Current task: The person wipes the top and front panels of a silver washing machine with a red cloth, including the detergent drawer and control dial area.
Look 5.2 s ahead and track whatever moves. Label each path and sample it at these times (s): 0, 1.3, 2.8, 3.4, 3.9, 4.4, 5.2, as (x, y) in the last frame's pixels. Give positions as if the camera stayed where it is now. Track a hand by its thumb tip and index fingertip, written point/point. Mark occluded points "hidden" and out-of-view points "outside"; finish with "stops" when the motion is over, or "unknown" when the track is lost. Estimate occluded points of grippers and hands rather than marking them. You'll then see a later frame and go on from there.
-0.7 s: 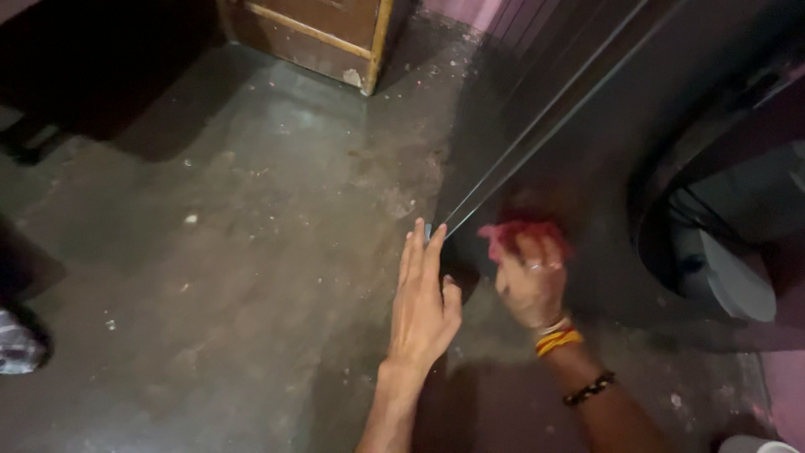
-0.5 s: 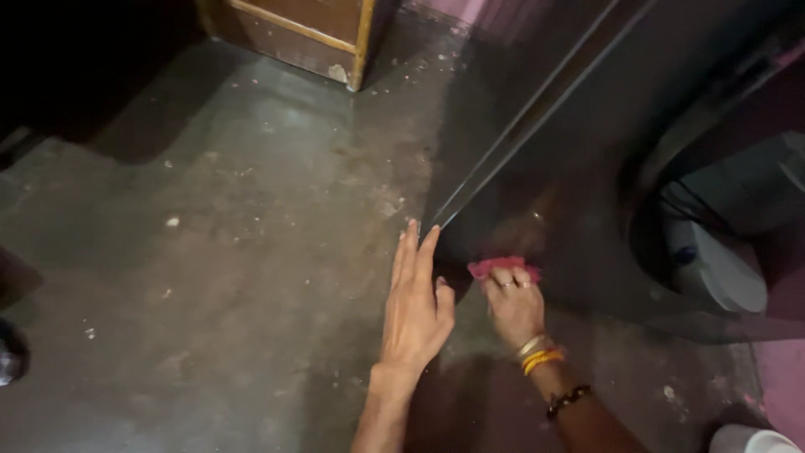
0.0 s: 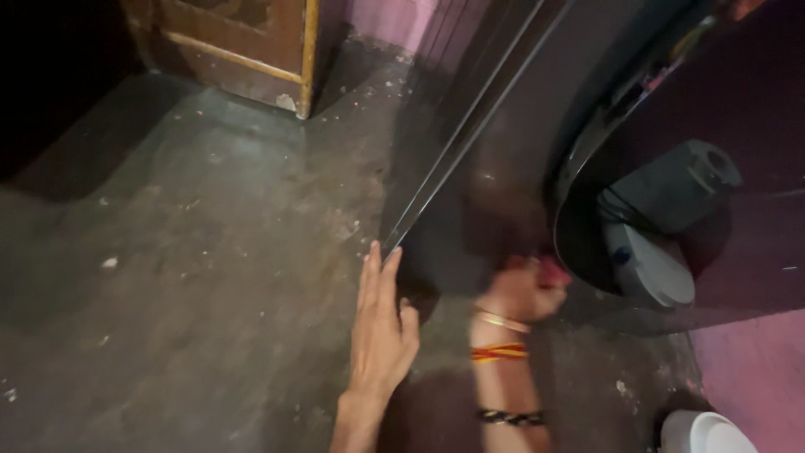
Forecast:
red cloth: (543, 271) (514, 299) (506, 305) (752, 409) outside outside outside
left hand: (401, 306)/(393, 248) (399, 323)/(393, 257) (475, 368)/(484, 305) outside/(672, 399) outside outside unknown
right hand: (537, 254)/(552, 256) (500, 303)/(504, 295) (519, 298)/(526, 293) (791, 398)/(769, 387) outside outside outside

